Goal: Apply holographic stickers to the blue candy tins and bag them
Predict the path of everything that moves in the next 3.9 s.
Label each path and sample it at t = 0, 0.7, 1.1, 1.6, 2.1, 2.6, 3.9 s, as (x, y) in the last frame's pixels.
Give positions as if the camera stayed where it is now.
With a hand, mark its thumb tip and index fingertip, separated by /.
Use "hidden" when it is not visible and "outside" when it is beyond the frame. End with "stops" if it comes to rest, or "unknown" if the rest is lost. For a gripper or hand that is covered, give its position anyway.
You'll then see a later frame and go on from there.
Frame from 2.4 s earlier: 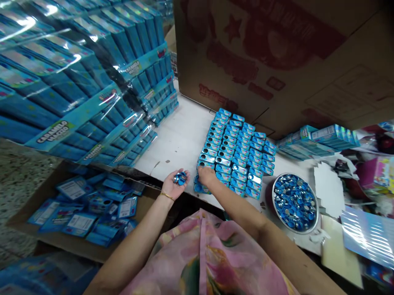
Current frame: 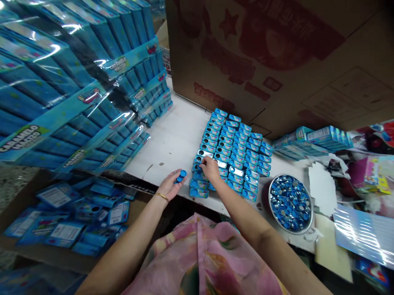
handful of blue round caps: (181, 176) (185, 176) (178, 177) (186, 172) (192, 174) (200, 176) (191, 169)
left hand: (181, 173)/(180, 171) (185, 171)/(183, 168) (179, 171)/(178, 169) (189, 168)/(188, 165) (198, 167)/(196, 165) (208, 175)/(205, 173) (193, 164)/(194, 161)
right hand: (200, 165)/(199, 163) (189, 168)/(187, 168) (199, 157)/(199, 152) (190, 166)/(188, 165) (215, 160)/(215, 154) (198, 171)/(199, 167) (193, 168)/(187, 166)

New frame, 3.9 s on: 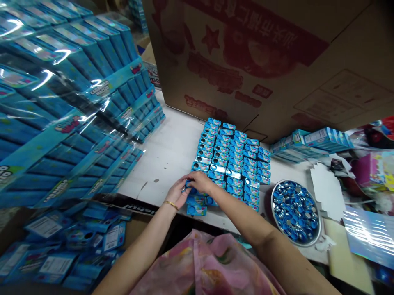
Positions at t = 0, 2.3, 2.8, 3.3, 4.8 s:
left hand: (188, 180)/(189, 177) (183, 174)/(189, 173) (174, 182)/(177, 179) (179, 192)/(181, 188) (219, 218)/(227, 225)
right hand: (189, 184)/(182, 183) (205, 165)/(203, 159) (201, 158)/(200, 153) (199, 160)/(200, 152) (215, 233)/(212, 223)

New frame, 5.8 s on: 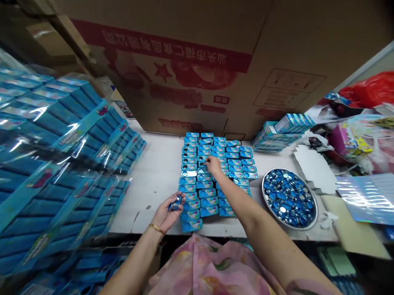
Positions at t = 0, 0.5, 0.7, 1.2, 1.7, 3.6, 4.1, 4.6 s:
handful of blue round caps: (175, 204) (171, 185) (173, 187) (183, 182) (174, 184) (164, 186) (170, 182) (163, 182)
left hand: (178, 199)/(180, 192) (173, 181)/(176, 173) (176, 182)/(179, 174) (185, 176)/(186, 172) (178, 176)/(175, 175) (161, 175)/(167, 176) (166, 169)/(174, 170) (162, 175)/(165, 172)
right hand: (206, 164)/(205, 162) (195, 162)/(196, 158) (180, 177)/(177, 174) (194, 167)/(191, 166) (200, 158)/(200, 152) (184, 159)/(184, 154) (176, 166)/(174, 167) unknown

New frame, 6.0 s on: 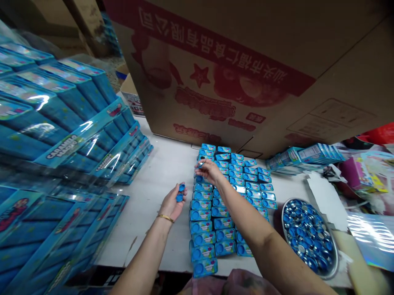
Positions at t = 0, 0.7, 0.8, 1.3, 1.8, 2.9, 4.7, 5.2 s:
handful of blue round caps: (180, 193) (172, 205) (173, 204) (176, 207) (170, 221) hidden hidden hidden
left hand: (179, 185)/(184, 184) (172, 196)/(176, 195) (174, 196)/(176, 194) (177, 192)/(180, 190) (172, 207)/(174, 202) (290, 246)/(289, 242) (308, 240)/(308, 235) (309, 243)/(310, 237)
right hand: (199, 164)/(198, 163) (200, 165)/(201, 158) (201, 166)/(201, 158) (201, 160)/(201, 160) (199, 157)/(201, 151) (322, 265)/(317, 262) unknown

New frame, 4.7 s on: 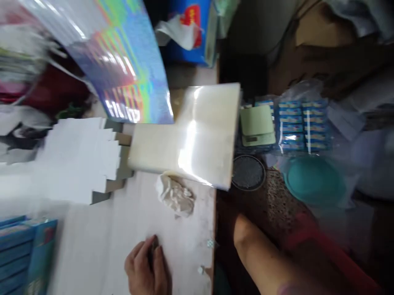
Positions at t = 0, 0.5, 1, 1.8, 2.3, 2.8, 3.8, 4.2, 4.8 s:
holographic sticker sheet: (114, 57) (114, 57) (115, 54) hidden outside outside outside stops

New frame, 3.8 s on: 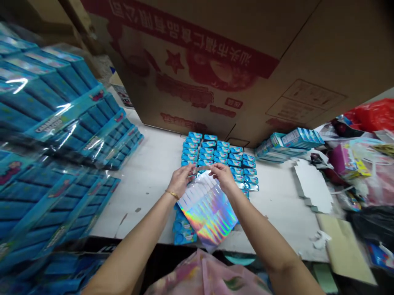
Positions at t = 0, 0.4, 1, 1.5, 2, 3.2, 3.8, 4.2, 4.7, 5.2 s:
holographic sticker sheet: (208, 211) (208, 211) (208, 211) (208, 211) (208, 211) (212, 204) (201, 202) (201, 202) (201, 202) (212, 203)
small holographic sticker strip: (203, 168) (188, 148) (190, 142) (189, 134) (192, 135) (196, 136) stops
small holographic sticker strip: hidden hidden hidden hidden hidden hidden (194, 152) (187, 138) (190, 138) (194, 139)
left hand: (191, 165)/(196, 167) (174, 141)/(181, 147) (186, 137)/(186, 141) (184, 132)/(184, 133) (188, 134)/(186, 135) (204, 174)/(201, 175) (189, 152)/(188, 151) (183, 136)/(181, 133) (178, 141)/(179, 139) (209, 174)/(206, 171)
right hand: (210, 166)/(211, 168) (193, 148)/(194, 150) (194, 139)/(195, 142) (195, 133)/(195, 135) (197, 134)/(197, 134) (219, 170)/(217, 172) (200, 152)/(201, 154) (194, 137)/(193, 139) (196, 141)/(193, 140) (216, 166)/(210, 162)

